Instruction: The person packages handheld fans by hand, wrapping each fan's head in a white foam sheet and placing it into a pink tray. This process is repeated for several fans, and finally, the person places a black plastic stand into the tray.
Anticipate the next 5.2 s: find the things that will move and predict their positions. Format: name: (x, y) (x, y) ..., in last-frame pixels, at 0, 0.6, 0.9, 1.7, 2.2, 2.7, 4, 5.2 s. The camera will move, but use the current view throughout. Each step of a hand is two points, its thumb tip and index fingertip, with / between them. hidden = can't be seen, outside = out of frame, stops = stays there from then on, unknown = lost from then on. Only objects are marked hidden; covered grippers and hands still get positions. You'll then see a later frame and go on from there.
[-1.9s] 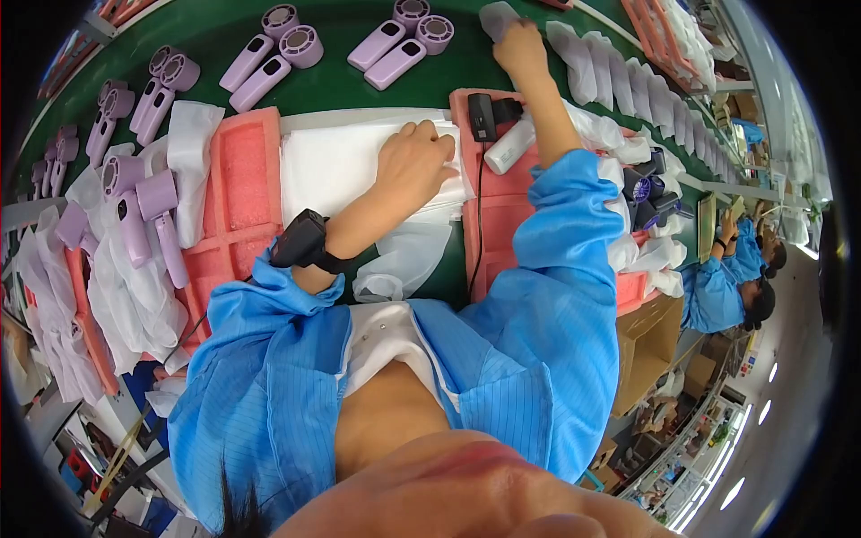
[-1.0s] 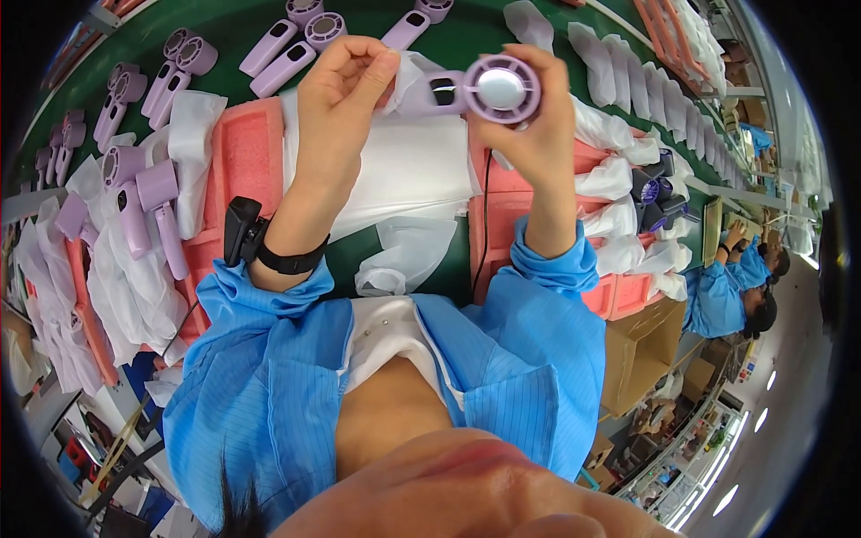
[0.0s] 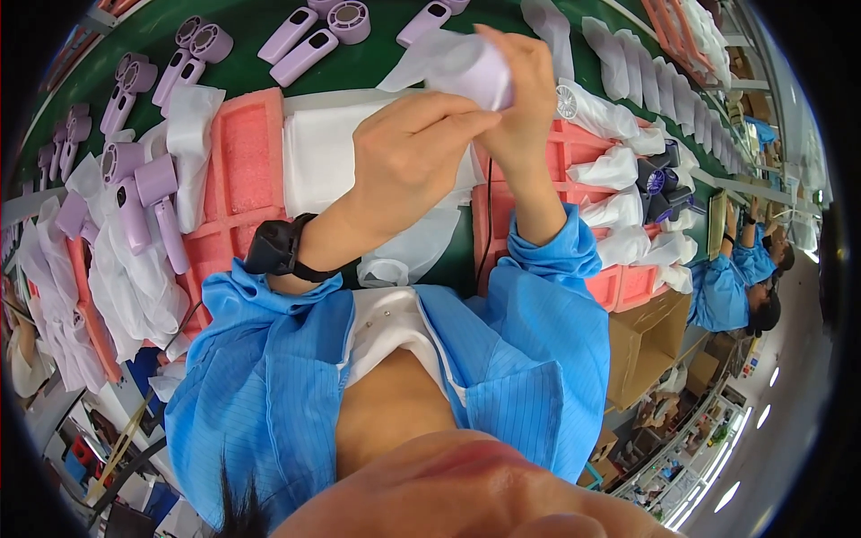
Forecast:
purple handheld fan: (464, 70) (458, 51) (451, 50) (536, 17) (600, 55) stops
purple handheld fan: (430, 19) (430, 19) (430, 19) (430, 19) (477, 11) (480, 33) (451, 67) (435, 58)
white foam sleeve: (437, 61) (471, 38) (458, 48) (535, 16) (600, 55) stops
white foam sleeve: hidden hidden hidden (360, 146) (415, 140) (414, 143) (421, 33) (439, 53)
left hand: (466, 129)/(487, 108) (436, 71)/(391, 8) (451, 85)/(430, 51) (465, 149)/(454, 135) (447, 133)/(441, 128) (447, 116)/(438, 111) (470, 116)/(469, 108) (457, 95)/(431, 61)
right hand: (457, 88)/(476, 33) (441, 100)/(454, 61) (442, 93)/(468, 68) (533, 36)/(548, 32) (513, 5)/outside (509, 36)/(500, 10) (440, 87)/(497, 19) (448, 93)/(470, 66)

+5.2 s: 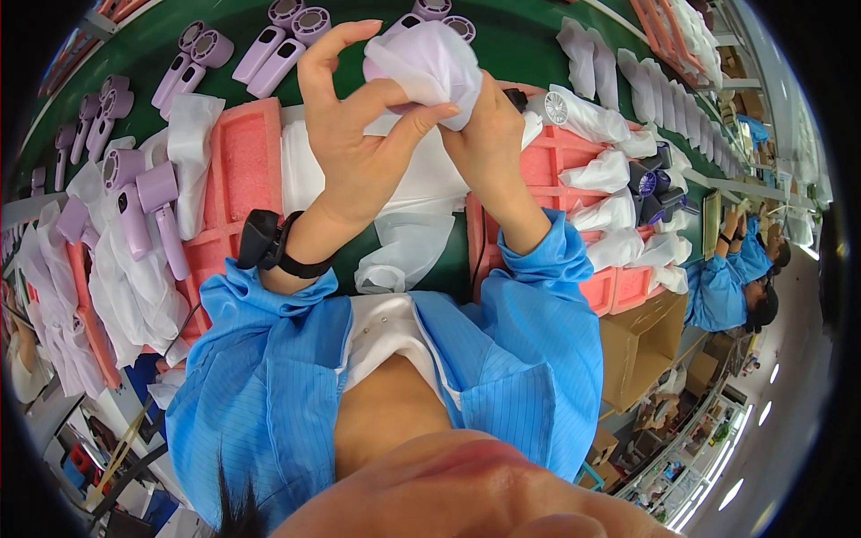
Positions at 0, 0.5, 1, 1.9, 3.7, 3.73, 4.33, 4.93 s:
purple handheld fan: (428, 70) (547, 24) (596, 63) stops
purple handheld fan: (456, 30) (456, 30) (447, 39) (444, 82) (443, 71) (445, 70) (567, 34) (573, 57)
purple handheld fan: (420, 16) (420, 16) (420, 16) (420, 16) (420, 16) (420, 16) (420, 16) (479, 49)
white foam sleeve: (430, 67) (548, 25) (596, 63) stops
white foam sleeve: hidden (359, 150) (419, 155) (419, 76) (438, 64) (441, 63) (567, 34) (573, 57)
white foam sleeve: hidden hidden hidden hidden hidden hidden (359, 150) (414, 154)
left hand: (451, 103)/(426, 71) (464, 139)/(456, 114) (448, 137)/(436, 131) (446, 125)/(466, 111) (411, 78)/(392, 66) (412, 80)/(393, 67) (453, 143)/(447, 121) (435, 133)/(433, 128)
right hand: (442, 101)/(464, 74) (528, 47)/(546, 43) (474, 39)/(481, 6) (440, 98)/(458, 34) (451, 138)/(463, 102) (451, 134)/(466, 99) (547, 50)/(563, 47) (510, 60)/(495, 27)

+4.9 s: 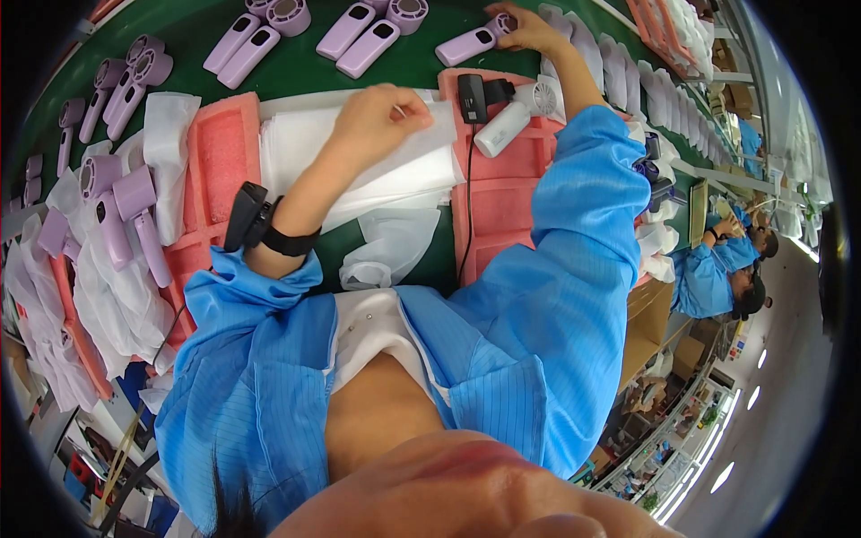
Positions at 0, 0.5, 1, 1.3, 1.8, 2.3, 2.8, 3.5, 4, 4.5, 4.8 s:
purple handheld fan: (479, 40) (568, 105) (440, 130) (467, 81) (447, 51) (437, 53) (436, 53) (569, 51) stops
purple handheld fan: (381, 36) (381, 36) (381, 36) (381, 36) (381, 36) (381, 36) (381, 36) (465, 44) (541, 99) (539, 120) (575, 101)
white foam sleeve: (404, 145) (405, 130) (408, 73) (451, 49) (457, 36) (446, 48) (434, 52) (569, 51) stops
white foam sleeve: hidden hidden hidden hidden hidden hidden hidden (349, 144) (347, 143) (412, 139) (403, 142)
left hand: (426, 124)/(423, 118) (424, 95)/(424, 93) (426, 86)/(426, 76) (457, 123)/(463, 91) (429, 94)/(401, 18) (419, 82)/(396, 47) (377, 56)/(361, 42) (438, 152)/(433, 139) (439, 150)/(431, 133) (442, 114)/(435, 107) (429, 109)/(426, 107)
right hand: (505, 50)/(491, 16) (583, 93)/(611, 48) (424, 105)/(434, 47) (444, 79)/(487, 22) (429, 108)/(441, 51) (457, 88)/(483, 60) (445, 105)/(470, 75) (482, 43)/(479, 12) (565, 106)/(585, 67) (562, 129)/(588, 93) (588, 120)/(625, 93)

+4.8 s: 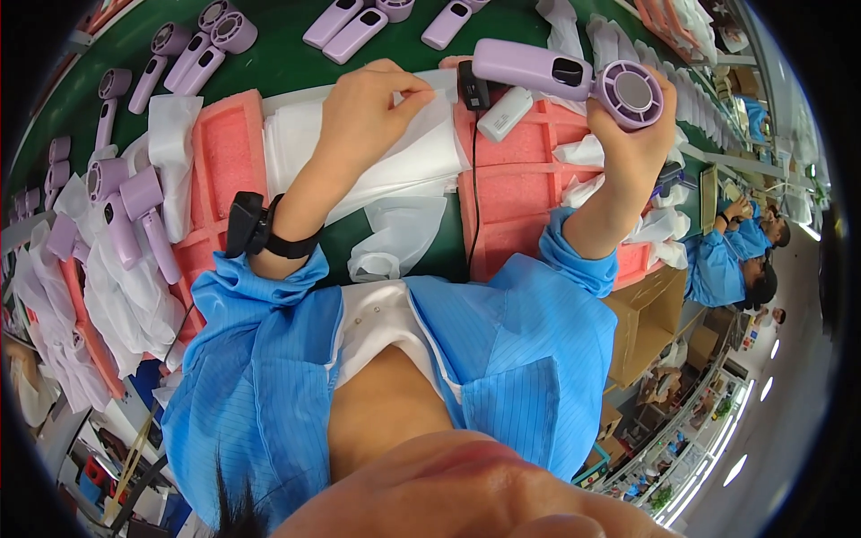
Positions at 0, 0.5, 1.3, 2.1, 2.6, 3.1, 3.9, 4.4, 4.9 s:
purple handheld fan: (568, 75) (551, 100) (448, 80) (446, 29) (430, 40) (564, 5) (609, 42) stops
purple handheld fan: (452, 19) (452, 19) (452, 19) (452, 19) (452, 19) (452, 19) (551, 16) (447, 84) (437, 55)
white foam sleeve: (401, 132) (411, 145) (399, 58) (461, 17) (428, 41) (564, 5) (609, 42) stops
white foam sleeve: hidden hidden hidden hidden hidden (391, 136) (405, 130) (399, 87) (412, 46)
left hand: (424, 97)/(421, 95) (425, 118)/(422, 117) (416, 88)/(430, 67) (405, 66)/(359, 11) (404, 80)/(376, 61) (429, 92)/(413, 72) (426, 107)/(418, 104) (405, 65)/(404, 66) (444, 116)/(472, 78)
right hand: (585, 96)/(620, 65) (567, 111)/(597, 77) (438, 98)/(430, 34) (426, 90)/(441, 47) (420, 99)/(446, 65) (541, 34)/(545, 29) (576, 30)/(581, 3) (471, 103)/(484, 50) (428, 82)/(444, 11)

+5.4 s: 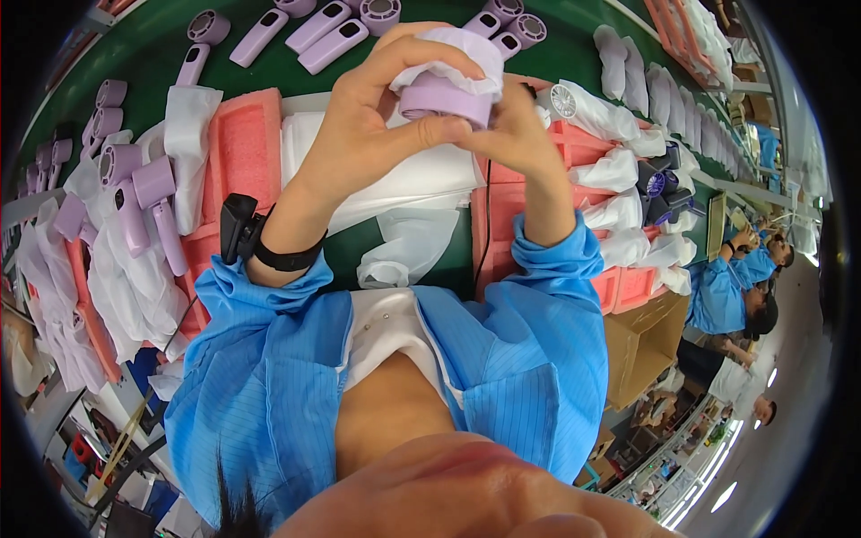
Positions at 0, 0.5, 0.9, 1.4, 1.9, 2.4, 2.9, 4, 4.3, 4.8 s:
purple handheld fan: (452, 81) (505, 48) (582, 36) (638, 66) stops
purple handheld fan: (517, 39) (517, 39) (517, 39) (552, 39) (476, 96) (472, 66) (462, 54) (544, 27) (534, 27) (534, 27)
purple handheld fan: (490, 19) (490, 19) (490, 19) (490, 19) (490, 19) (490, 19) (490, 19) (490, 19) (559, 49) (606, 42)
white foam sleeve: (451, 61) (507, 52) (582, 36) (638, 66) stops
white foam sleeve: hidden hidden (365, 142) (421, 147) (435, 79) (450, 58) (472, 45) (542, 27) (534, 27) (534, 27)
white foam sleeve: hidden hidden hidden hidden hidden hidden hidden (363, 139) (363, 139) (429, 132)
left hand: (459, 121)/(455, 48) (437, 88)/(412, 62) (462, 153)/(456, 131) (444, 132)/(435, 126) (424, 74)/(426, 70) (470, 128)/(478, 99) (447, 98)/(427, 40) (455, 116)/(440, 99) (457, 161)/(447, 146) (448, 124)/(442, 115)
right hand: (454, 115)/(463, 52) (469, 102)/(488, 71) (579, 49)/(597, 45) (570, 46)/(579, 14) (475, 115)/(488, 60) (456, 90)/(481, 27) (444, 115)/(454, 60) (509, 24)/(521, 23) (553, 29)/(557, 12) (630, 64)/(632, 35)

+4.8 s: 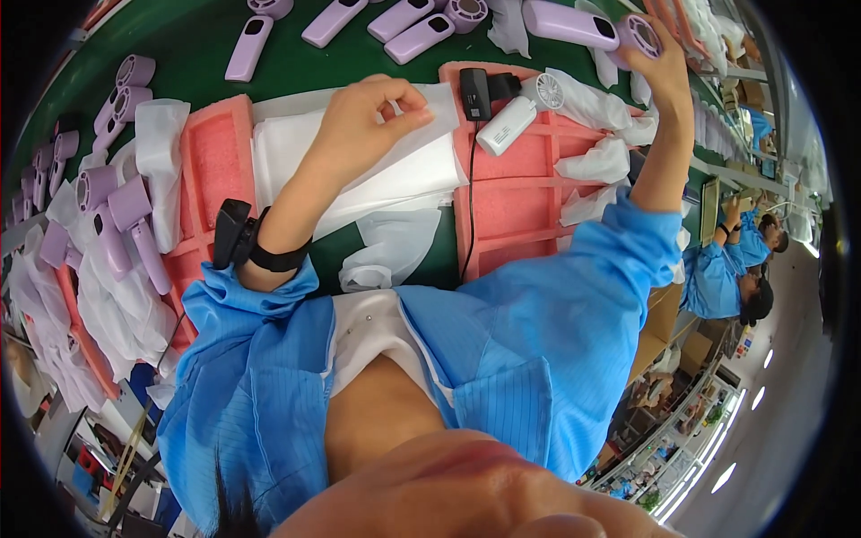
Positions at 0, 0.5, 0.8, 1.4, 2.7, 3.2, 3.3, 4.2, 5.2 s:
purple handheld fan: (596, 30) (500, 107) (404, 97) (470, 88) (610, 16) (594, 33) stops
purple handheld fan: (435, 30) (435, 30) (435, 30) (435, 30) (435, 30) (514, 41) (523, 30) (433, 73) (402, 48)
white foam sleeve: (401, 137) (399, 88) (344, 67) (446, 81) (608, 16) (594, 33) stops
white foam sleeve: hidden hidden hidden hidden (337, 151) (337, 151) (336, 150) (383, 58) (407, 54)
left hand: (425, 122)/(419, 112) (396, 79)/(394, 76) (357, 51)/(369, 44) (444, 132)/(465, 77) (439, 142)/(429, 121) (440, 145)/(435, 135) (435, 141)/(427, 133) (415, 98)/(419, 77) (402, 92)/(366, 50)
right hand: (622, 51)/(623, 21) (517, 84)/(540, 36) (443, 97)/(463, 38) (429, 89)/(498, 25) (577, 16)/(595, 19) (533, 42)/(528, 10) (548, 38)/(556, 4) (434, 104)/(430, 29) (438, 89)/(458, 50)

